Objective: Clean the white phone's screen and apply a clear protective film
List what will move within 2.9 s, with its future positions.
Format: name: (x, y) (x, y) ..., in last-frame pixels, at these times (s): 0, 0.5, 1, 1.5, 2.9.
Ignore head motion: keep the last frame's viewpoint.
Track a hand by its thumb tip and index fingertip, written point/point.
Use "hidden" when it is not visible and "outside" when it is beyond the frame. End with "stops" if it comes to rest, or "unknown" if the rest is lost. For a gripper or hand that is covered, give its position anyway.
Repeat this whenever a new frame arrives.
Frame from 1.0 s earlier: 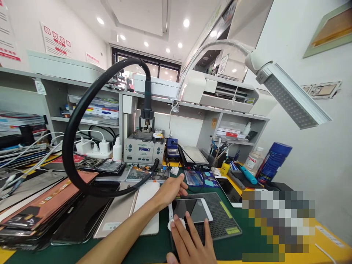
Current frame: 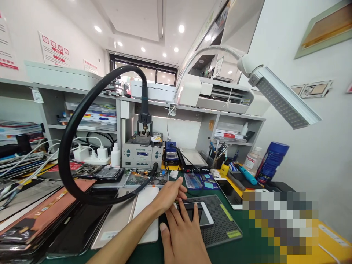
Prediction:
small white cleaning wipe: (171, 213) (176, 207) (198, 202) (203, 207) hidden
right hand: (161, 219)/(161, 205) (173, 221)/(172, 204) (196, 214)/(195, 200) (203, 222)/(200, 206) unknown

